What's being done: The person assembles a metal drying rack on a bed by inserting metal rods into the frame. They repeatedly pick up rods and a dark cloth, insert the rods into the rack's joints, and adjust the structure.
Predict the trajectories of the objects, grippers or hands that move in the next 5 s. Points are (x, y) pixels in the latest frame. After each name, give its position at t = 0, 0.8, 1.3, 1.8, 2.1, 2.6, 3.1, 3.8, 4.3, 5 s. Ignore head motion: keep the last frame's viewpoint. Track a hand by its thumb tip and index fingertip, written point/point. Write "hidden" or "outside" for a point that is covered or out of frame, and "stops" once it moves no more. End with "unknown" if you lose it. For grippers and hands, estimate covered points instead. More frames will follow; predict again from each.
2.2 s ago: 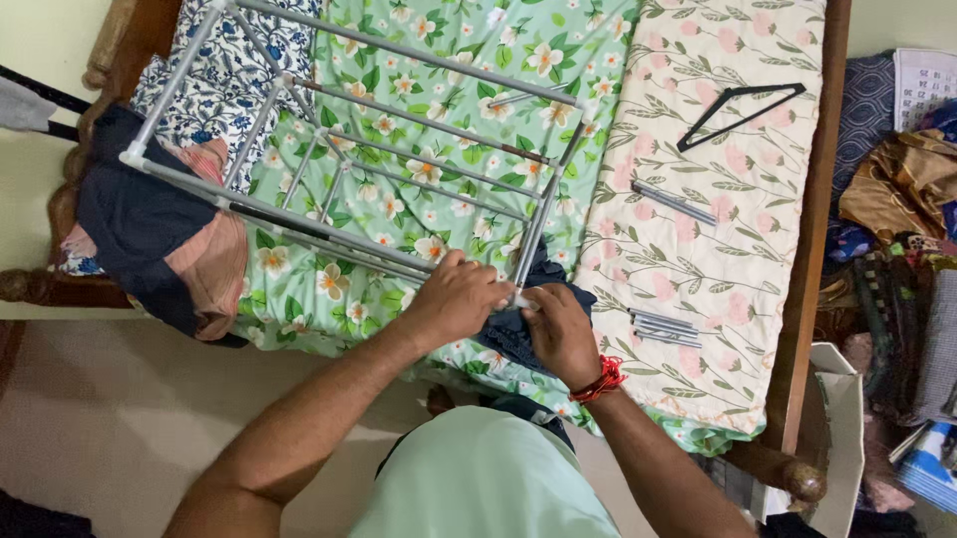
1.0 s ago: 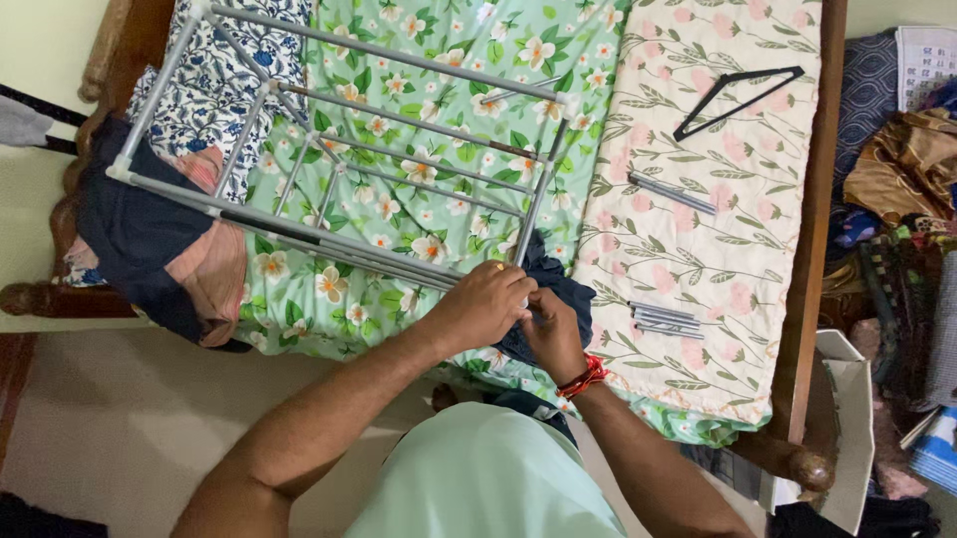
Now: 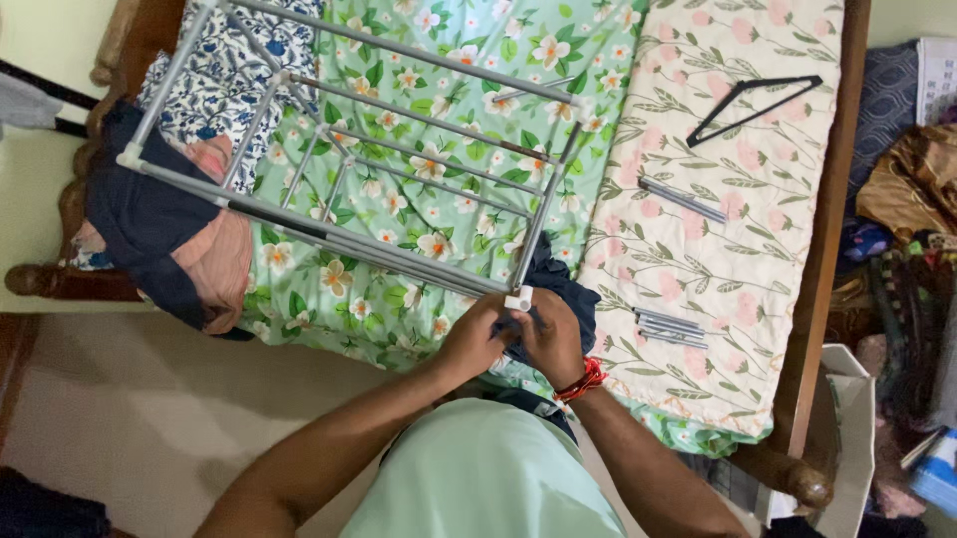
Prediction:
white plastic corner connector: (519, 300) (525, 300) (526, 345) (422, 351) (359, 358) (279, 345) (242, 301) hidden hidden hidden
left hand: (514, 331)/(515, 305) (520, 310)/(525, 299) (501, 321)/(503, 303) (432, 362)/(432, 338) (365, 373)/(363, 350) (285, 354)/(291, 331) (248, 314)/(251, 298) (265, 254)/(268, 247) (287, 254)/(291, 258) (395, 330)/(402, 326)
right hand: (514, 309)/(521, 295) (521, 306)/(520, 294) (509, 359)/(516, 342) (430, 366)/(429, 353) (368, 372)/(368, 360) (275, 359)/(279, 344) (246, 322)/(248, 301) (255, 322)/(266, 311) (302, 311)/(313, 301) (419, 349)/(423, 345)

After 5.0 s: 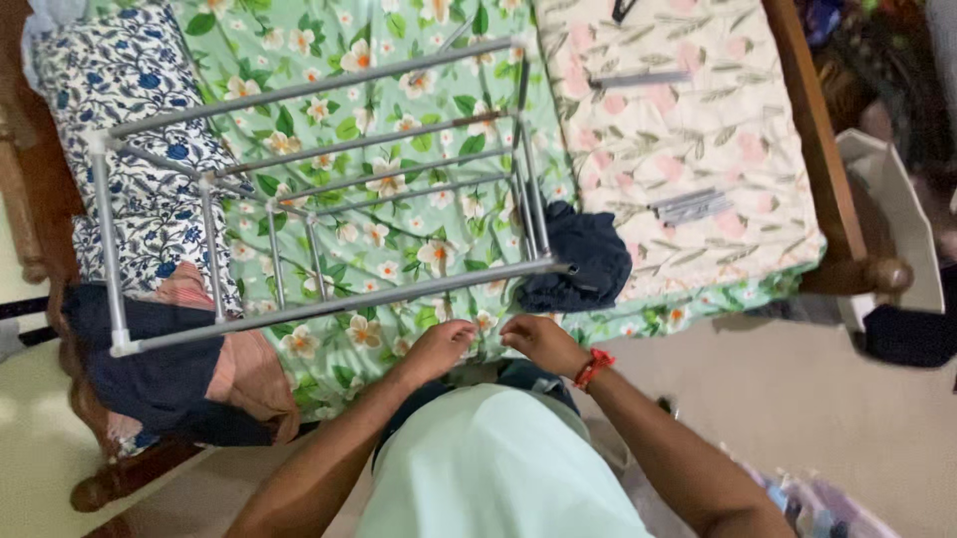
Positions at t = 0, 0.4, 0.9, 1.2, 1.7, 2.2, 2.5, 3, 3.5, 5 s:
gray metal drying rack frame: (336, 202) (336, 202) (343, 207) (341, 209) (341, 212) (349, 219) (350, 217) (348, 217) (344, 218) (339, 205)
white plastic corner connector: (522, 42) (522, 42) (531, 51) (530, 57) (538, 63) (545, 75) (543, 81) (538, 81) (538, 75) (501, 120)
left hand: (473, 338)/(475, 331) (528, 300)/(534, 312) (510, 73)/(510, 39) (496, 69)/(503, 59) (510, 82)/(525, 32) (552, 83)/(544, 58) (546, 85)/(547, 61) (548, 84)/(544, 62) (554, 81)/(536, 61) (498, 125)/(491, 113)
right hand: (508, 340)/(507, 335) (597, 260)/(593, 267) (533, 67)/(535, 28) (537, 62)/(533, 47) (532, 82)/(540, 51) (544, 81)/(540, 70) (540, 74)/(540, 70) (538, 78)/(536, 67) (532, 79)/(534, 72) (557, 89)/(554, 66)

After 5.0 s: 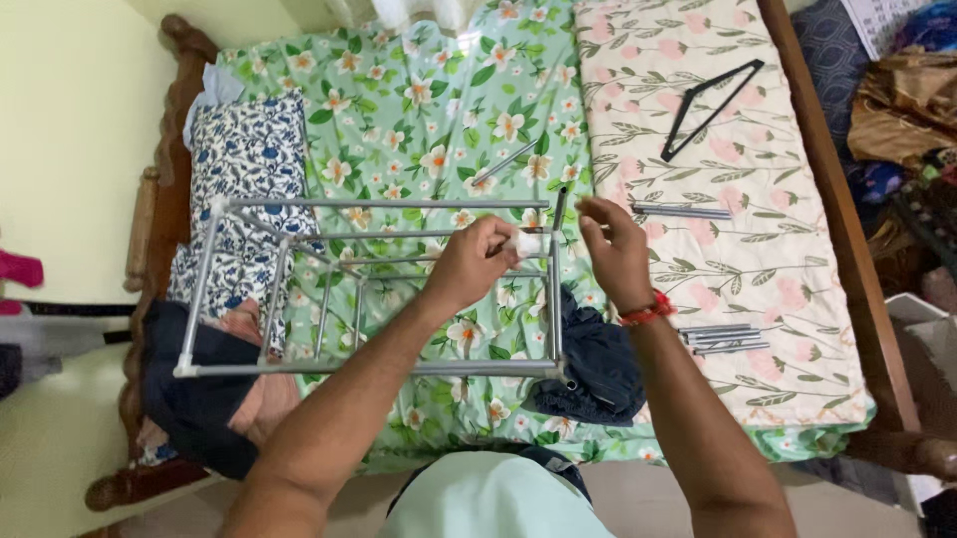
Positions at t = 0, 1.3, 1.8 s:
white plastic corner connector: (525, 242) (604, 468) (601, 455)
dark navy cloth: (589, 368) (590, 352) (609, 365)
left hand: (518, 250)/(515, 237) (601, 481)/(613, 448) (600, 452)/(603, 445)
right hand: (578, 224)/(578, 204) (618, 366)/(647, 352) (661, 382)/(648, 372)

